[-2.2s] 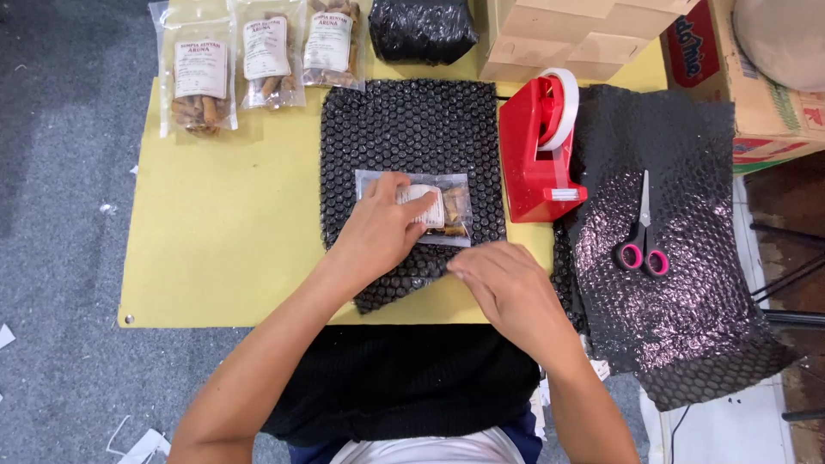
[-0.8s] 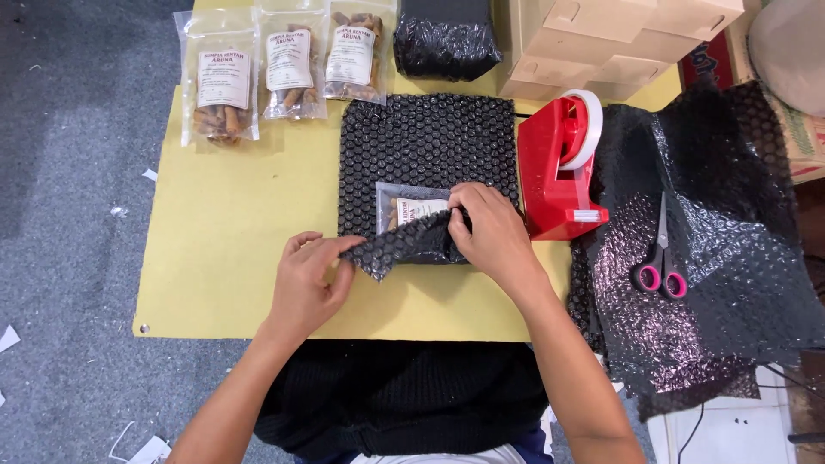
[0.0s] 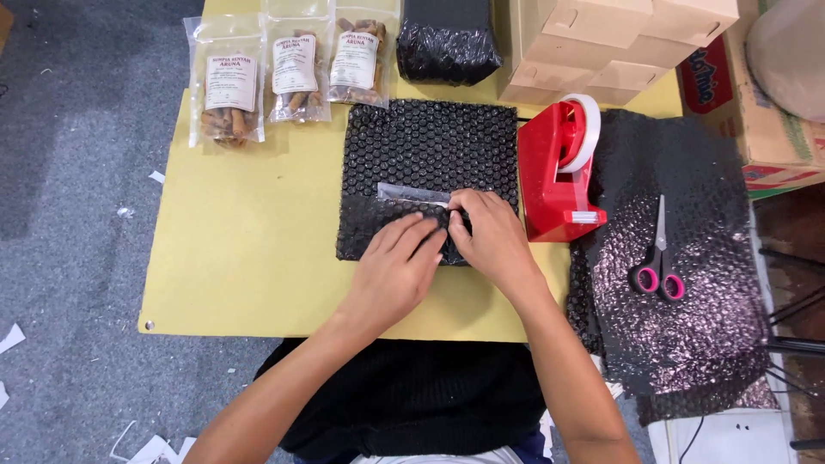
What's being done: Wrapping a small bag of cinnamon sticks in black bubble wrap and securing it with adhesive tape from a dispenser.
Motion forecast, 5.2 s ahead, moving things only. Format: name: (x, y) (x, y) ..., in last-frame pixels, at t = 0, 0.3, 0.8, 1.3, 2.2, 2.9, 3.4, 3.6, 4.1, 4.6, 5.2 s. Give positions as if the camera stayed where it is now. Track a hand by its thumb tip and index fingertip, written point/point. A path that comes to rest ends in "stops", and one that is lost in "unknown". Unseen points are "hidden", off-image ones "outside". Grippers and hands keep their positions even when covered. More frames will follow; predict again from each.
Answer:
small black bubble wrap sheet: (428, 182) (430, 183) (431, 184) (428, 185) (423, 183) (434, 191) (430, 220) (429, 224) (430, 227) (429, 232) (428, 239)
left hand: (439, 252)/(445, 233) (442, 252)/(444, 225) (440, 250)/(444, 226) (441, 253)/(448, 226) (452, 262)/(447, 221) (445, 272)/(447, 223) (440, 268)/(436, 232) (429, 273)/(421, 262) (420, 264)/(418, 258) (414, 277)/(408, 277) (426, 248)/(445, 215)
right hand: (453, 216)/(451, 209) (460, 195)/(451, 186) (447, 200)/(439, 201) (445, 199)/(440, 199) (440, 123)/(431, 94) (463, 158)/(459, 139) (460, 246)/(453, 238) (460, 259)/(449, 250) (462, 267)/(443, 253) (452, 273)/(429, 266) (454, 276)/(432, 267)

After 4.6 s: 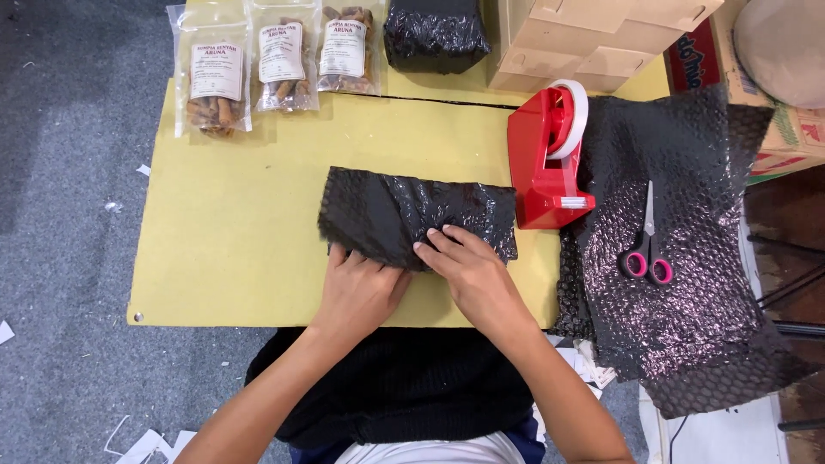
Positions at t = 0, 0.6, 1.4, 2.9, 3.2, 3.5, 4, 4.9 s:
small black bubble wrap sheet: (419, 218) (418, 225) (418, 214) (428, 223) (412, 179) (414, 177) (410, 179) (411, 172)
left hand: (405, 264)/(399, 264) (416, 234)/(435, 201) (416, 260)/(430, 250) (441, 247)/(435, 189) (425, 204)/(421, 145) (427, 201)/(417, 140) (422, 210)/(417, 143) (396, 206)/(411, 150)
right hand: (442, 259)/(420, 252) (444, 262)/(423, 253) (452, 250)/(429, 237) (460, 264)/(441, 256) (438, 231)/(424, 211) (456, 115)/(454, 110) (456, 121)/(466, 114) (455, 193)/(445, 165)

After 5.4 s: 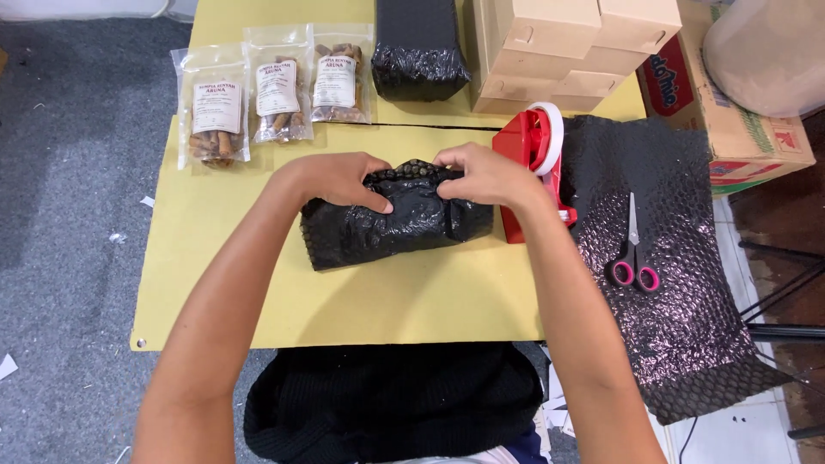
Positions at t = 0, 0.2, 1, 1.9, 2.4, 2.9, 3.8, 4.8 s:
small black bubble wrap sheet: (398, 217) (399, 215) (398, 208) (394, 190) (394, 206) (394, 177) (394, 197) (395, 217)
left hand: (391, 210)/(397, 181) (391, 203)/(401, 178) (386, 195)/(400, 174) (398, 202)/(402, 179) (401, 239)/(403, 239) (386, 233)/(382, 206) (388, 295)/(394, 292) (369, 272)/(374, 263)
right hand: (446, 190)/(428, 178) (436, 186)/(428, 171) (423, 198)/(410, 181) (421, 176)/(410, 174) (431, 141)/(429, 139) (434, 108)/(430, 100) (403, 185)/(403, 186) (402, 181)/(399, 181)

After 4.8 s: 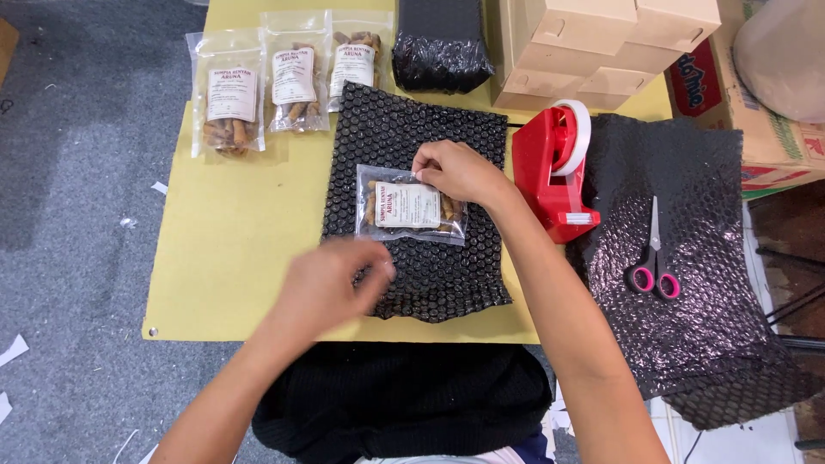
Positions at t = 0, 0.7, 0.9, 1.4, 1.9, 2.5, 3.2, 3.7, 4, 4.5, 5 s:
small black bubble wrap sheet: (418, 206) (418, 206) (418, 206) (418, 206) (418, 206) (418, 206) (418, 206) (417, 222) (414, 222) (413, 195) (419, 173)
left hand: (385, 270)/(390, 260) (364, 203)/(364, 202) (364, 205)/(366, 202) (360, 199)/(366, 184) (361, 201)/(361, 185) (390, 207)/(404, 190) (395, 212)/(414, 200) (398, 213)/(416, 202) (401, 213)/(415, 203) (403, 218)/(410, 203) (352, 168)/(364, 176)
right hand: (419, 176)/(416, 176) (423, 178)/(417, 175) (421, 182)/(414, 164) (406, 222)/(393, 177) (406, 223)/(379, 194) (406, 229)/(402, 189) (434, 278)/(446, 236) (426, 346)/(422, 330) (430, 342)/(423, 328) (440, 267)/(443, 261) (440, 164)/(436, 166)

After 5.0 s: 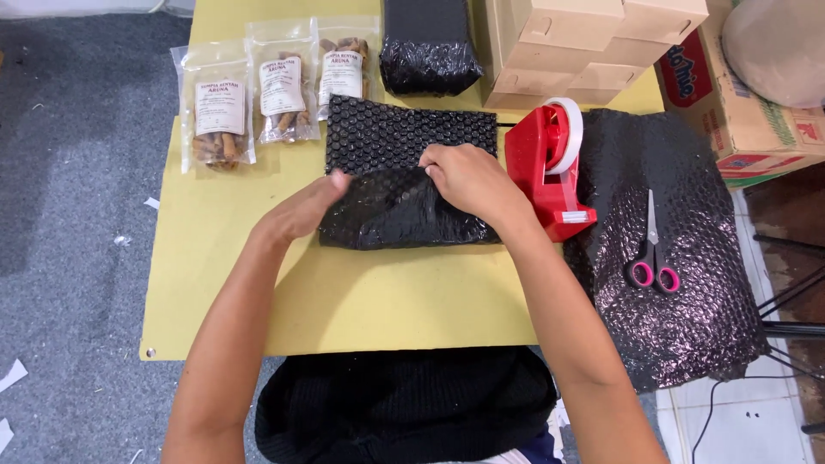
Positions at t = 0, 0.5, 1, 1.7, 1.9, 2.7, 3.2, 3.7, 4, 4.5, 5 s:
small black bubble wrap sheet: (410, 180) (411, 179) (408, 178) (407, 178) (408, 176) (411, 183) (412, 184) (411, 181) (410, 189) (413, 201) (414, 209)
left hand: (343, 179)/(356, 185) (370, 204)/(337, 220) (322, 165)/(330, 152) (415, 236)/(410, 195) (422, 236)/(409, 197) (425, 242)/(415, 199) (425, 241)/(421, 200) (424, 238)/(422, 199) (425, 240)/(422, 200) (426, 241)/(423, 201) (431, 260)/(417, 213)
right hand: (431, 170)/(428, 171) (404, 215)/(405, 197) (403, 220)/(397, 195) (421, 186)/(410, 167) (411, 182)/(408, 176) (415, 185)/(414, 180) (418, 170)/(417, 166) (436, 133)/(436, 111) (433, 143)/(425, 129) (439, 165)/(424, 162) (422, 208)/(406, 212)

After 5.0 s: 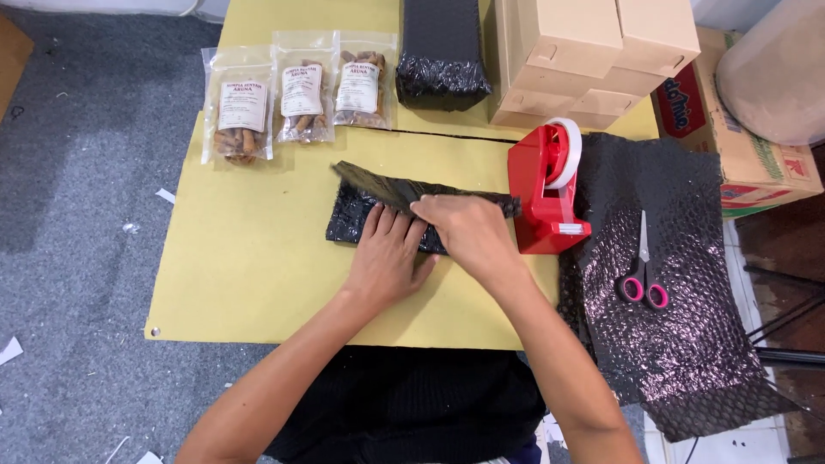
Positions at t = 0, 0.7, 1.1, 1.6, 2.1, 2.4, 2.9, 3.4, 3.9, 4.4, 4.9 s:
left hand: (432, 263)/(423, 217) (404, 255)/(411, 228) (401, 238)/(415, 211) (383, 250)/(364, 241) (434, 219)/(438, 188) (431, 222)/(432, 187) (431, 221)/(428, 185) (424, 216)/(427, 186) (363, 157)/(352, 164) (425, 243)/(434, 209) (418, 237)/(432, 218)
right hand: (428, 209)/(413, 213) (435, 226)/(417, 219) (436, 246)/(416, 228) (439, 245)/(417, 232) (455, 248)/(436, 238) (482, 226)/(474, 213) (435, 154)/(450, 166) (437, 215)/(432, 204) (428, 220)/(429, 207) (430, 219)/(431, 206) (455, 227)/(455, 216)

